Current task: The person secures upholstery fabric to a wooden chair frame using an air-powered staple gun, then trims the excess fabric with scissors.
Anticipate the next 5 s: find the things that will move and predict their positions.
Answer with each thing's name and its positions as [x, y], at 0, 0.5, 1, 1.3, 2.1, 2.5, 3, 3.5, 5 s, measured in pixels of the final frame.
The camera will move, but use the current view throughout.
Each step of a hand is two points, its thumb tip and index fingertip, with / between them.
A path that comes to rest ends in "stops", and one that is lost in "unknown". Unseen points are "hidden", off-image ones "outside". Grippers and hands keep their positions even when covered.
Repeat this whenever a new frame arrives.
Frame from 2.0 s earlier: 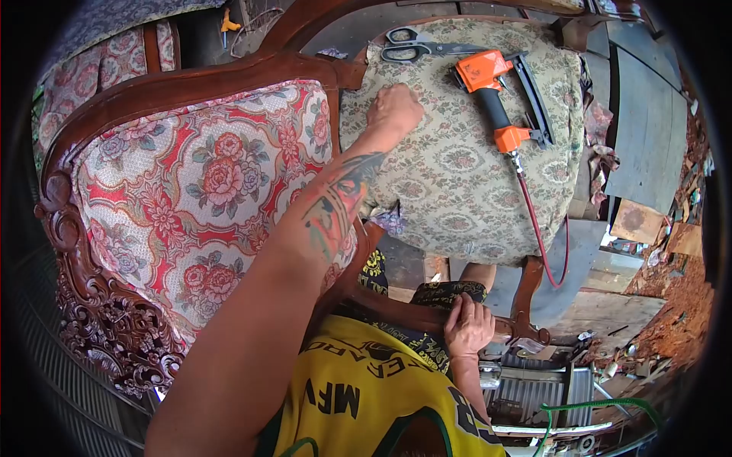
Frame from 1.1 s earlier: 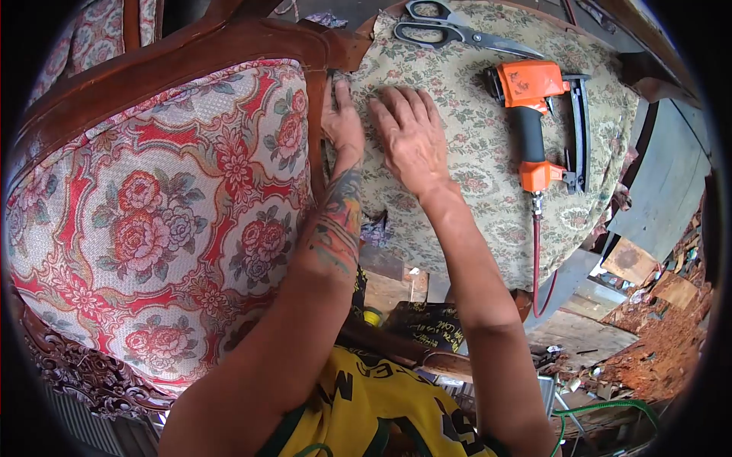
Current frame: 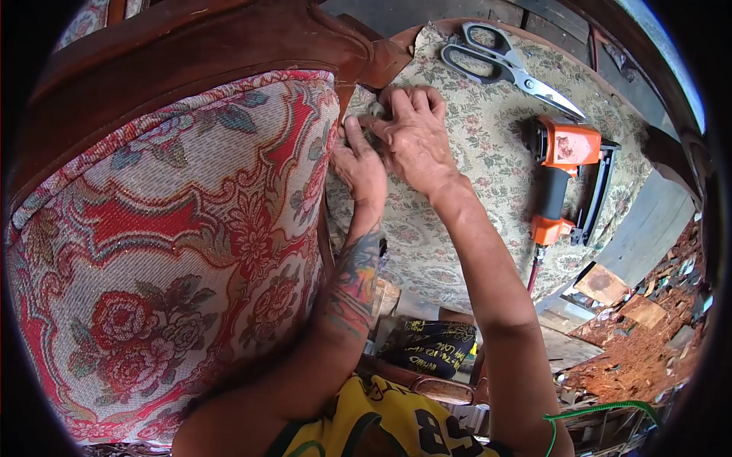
orange pneumatic staple gun: [567, 174] [567, 174] [567, 174] [567, 174] [576, 164] [581, 189] [380, 179] [380, 193] [378, 128]
beige floral upholstery fabric: [492, 177] [483, 173] [483, 173] [486, 170] [485, 185] [493, 185] [509, 179] [489, 175] [501, 177]
left hand: [355, 118]/[361, 125] [373, 146]/[365, 152] [357, 99]/[352, 100] [355, 100]/[355, 99] [361, 124]/[355, 116] [365, 138]/[360, 129] [367, 144]/[363, 136] [366, 145]/[362, 137] [358, 118]/[355, 113]
right hand: [380, 132]/[371, 113] [383, 145]/[377, 129] [381, 136]/[361, 105] [395, 139]/[377, 113] [529, 176]/[600, 167] [549, 227]/[569, 194] [393, 210]/[395, 172] [390, 230]/[397, 202] [388, 163]/[392, 156]

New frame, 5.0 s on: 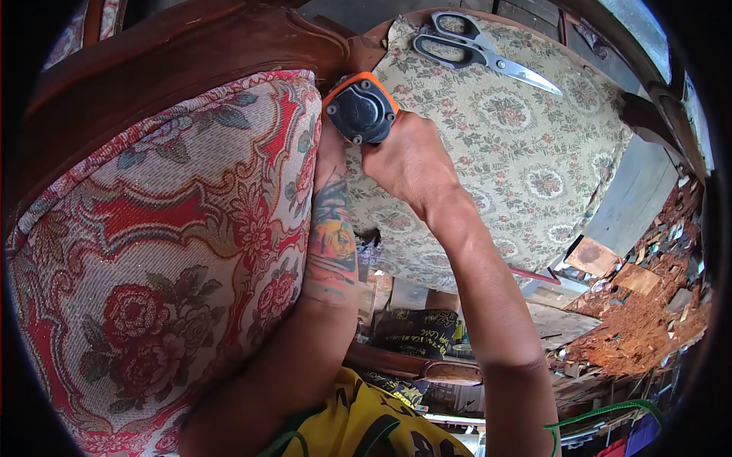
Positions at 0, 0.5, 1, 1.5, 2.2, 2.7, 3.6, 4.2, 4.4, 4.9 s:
orange pneumatic staple gun: [364, 114] [476, 191] [456, 211] [427, 205] [380, 118] [375, 122] [433, 169] [456, 241] [453, 243] [451, 243]
beige floral upholstery fabric: [486, 154] [462, 139] [465, 147] [468, 149] [489, 150] [482, 154] [491, 160] [459, 158] stops
left hand: [341, 107]/[337, 104] [332, 99]/[331, 97] [354, 91]/[352, 90] [337, 90]/[338, 96] [332, 108]/[329, 113] [331, 106]/[325, 107] [329, 97]/[316, 94] [339, 122]/[317, 120] [359, 132]/[324, 116] [348, 134]/[315, 123]
right hand: [378, 145]/[380, 140] [455, 219]/[455, 208] [449, 234]/[453, 223] [435, 231]/[436, 208] [367, 143]/[370, 148] [363, 142]/[363, 140] [414, 196]/[412, 197] [445, 257]/[449, 250] stops

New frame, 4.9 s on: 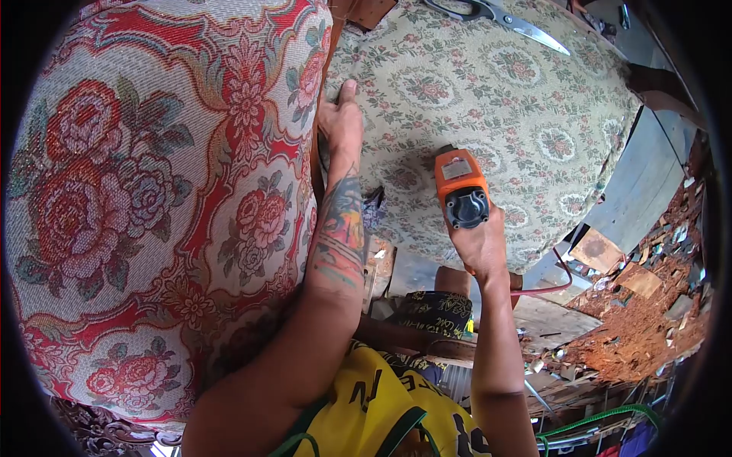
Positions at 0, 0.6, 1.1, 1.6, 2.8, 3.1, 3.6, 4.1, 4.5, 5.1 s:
orange pneumatic staple gun: [462, 191] [462, 193] [466, 197] [457, 192] [512, 210] [541, 167] [538, 182] stops
beige floral upholstery fabric: [469, 126] [471, 122] [470, 126] [468, 124] [463, 156] stops
left hand: [355, 80]/[322, 72] [328, 75]/[319, 74] [328, 89]/[318, 88] [320, 81]/[317, 81] [393, 130]/[351, 108] [410, 223]/[382, 186] [378, 261]/[382, 253] [333, 388]/[343, 386] [111, 326]/[107, 301] unknown
right hand: [450, 209]/[457, 203] [452, 212]/[456, 205] [456, 220]/[457, 202] [456, 216]/[460, 194] [515, 248]/[532, 216] [527, 199]/[562, 171] [459, 295]/[475, 272] [361, 352]/[376, 329] [353, 350]/[373, 328] outside

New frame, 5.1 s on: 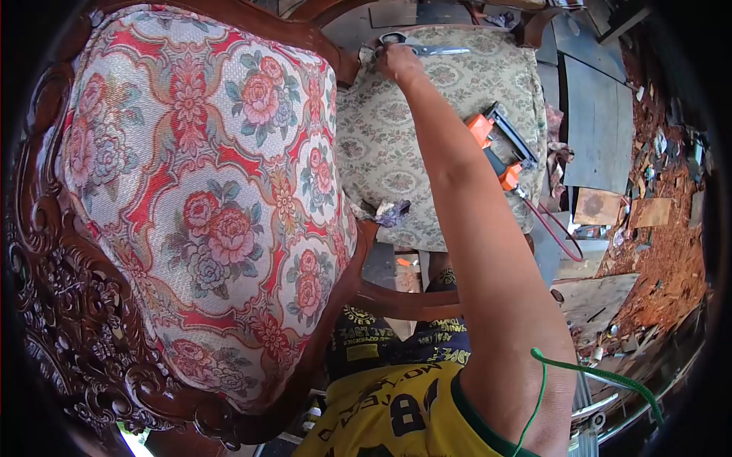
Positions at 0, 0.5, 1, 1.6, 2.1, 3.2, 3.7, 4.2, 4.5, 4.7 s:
gray-handled scissors: [419, 49] [422, 59] [402, 94] [442, 391] [416, 270] [411, 252] [406, 247] [410, 238] [413, 228] [413, 228]
beige floral upholstery fabric: [417, 137] [417, 137] [417, 137] [417, 137] [439, 204] [441, 205] stops
right hand: [382, 54]/[387, 50] [395, 72]/[402, 71] [412, 78]/[409, 79] [437, 420]/[434, 397] [429, 299]/[422, 290] [418, 257]/[398, 265] [409, 251]/[396, 260] [408, 246]/[406, 254] [410, 230]/[413, 240] [409, 235]/[414, 240]

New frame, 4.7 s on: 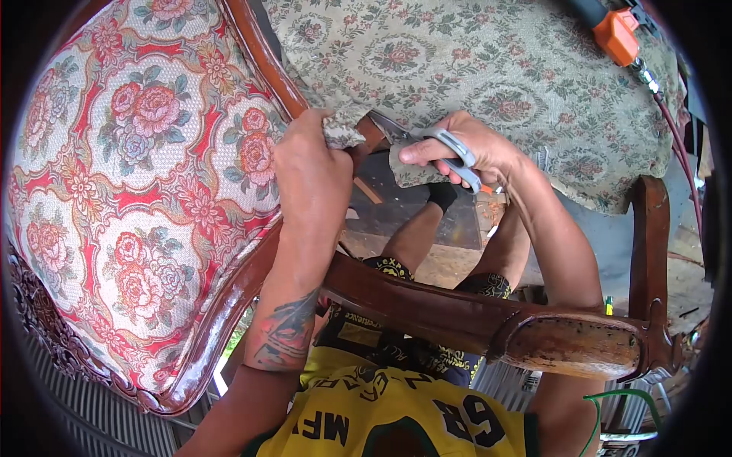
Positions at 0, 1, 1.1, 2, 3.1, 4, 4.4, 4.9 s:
gray-handled scissors: [419, 142] [549, 362] [531, 375] [349, 360] [311, 207] [377, 157] [373, 145] [360, 138]
beige floral upholstery fabric: [486, 86] [483, 90] [483, 90] [483, 90] [310, 23] hidden hidden [230, 29]
left hand: [320, 146]/[328, 116] [416, 379]/[411, 326] [424, 368]/[412, 316] unknown
right hand: [402, 156]/[429, 165] [533, 367]/[539, 368] [515, 372]/[520, 377] [336, 352]/[343, 351] [301, 204]/[313, 215] [361, 162]/[378, 173] [360, 150]/[370, 164] [349, 142]/[360, 154]

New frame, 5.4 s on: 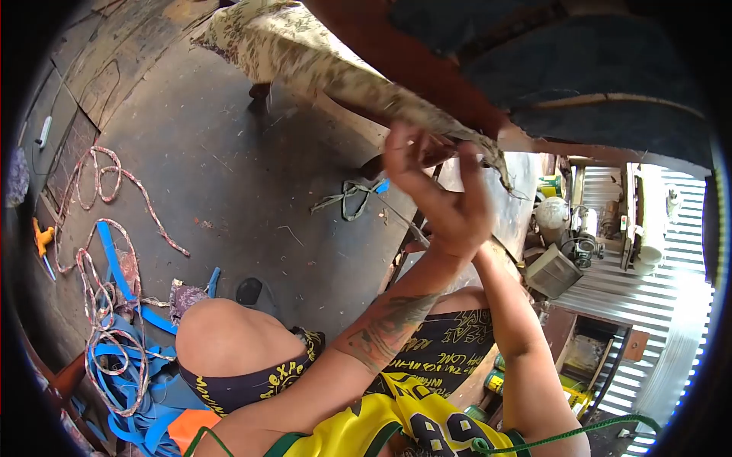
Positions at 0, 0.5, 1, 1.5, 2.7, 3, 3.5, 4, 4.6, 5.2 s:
orange pneumatic staple gun: [468, 1] [468, 1] [468, 1] [468, 1] [468, 1] [468, 1] [468, 1] [468, 1] [468, 1] [530, 6]
gray-handled scissors: [412, 228] [434, 239] [439, 240] [453, 237] [503, 240] [474, 240] [372, 235] [429, 244] [429, 244] hidden
beige floral upholstery fabric: [337, 74] [341, 100] [348, 99] [342, 96] [358, 101] [363, 98] [360, 109] [461, 17] stops
left hand: [471, 151]/[390, 123] [386, 135]/[369, 134] [425, 145]/[407, 133] [411, 117]/[429, 116] [453, 153]/[439, 143] [459, 157]/[452, 156] [430, 142]/[408, 135] [628, 241]/[632, 241] [595, 126]/[614, 103] [588, 119]/[589, 116]
right hand: [413, 243]/[426, 247] [420, 257]/[436, 258] [423, 259]/[442, 261] [430, 257]/[445, 258] [486, 267]/[485, 248] [452, 255]/[470, 260] [359, 261]/[365, 255] [554, 151]/[549, 145] [535, 9]/[531, 3] [596, 47]/[574, 41]

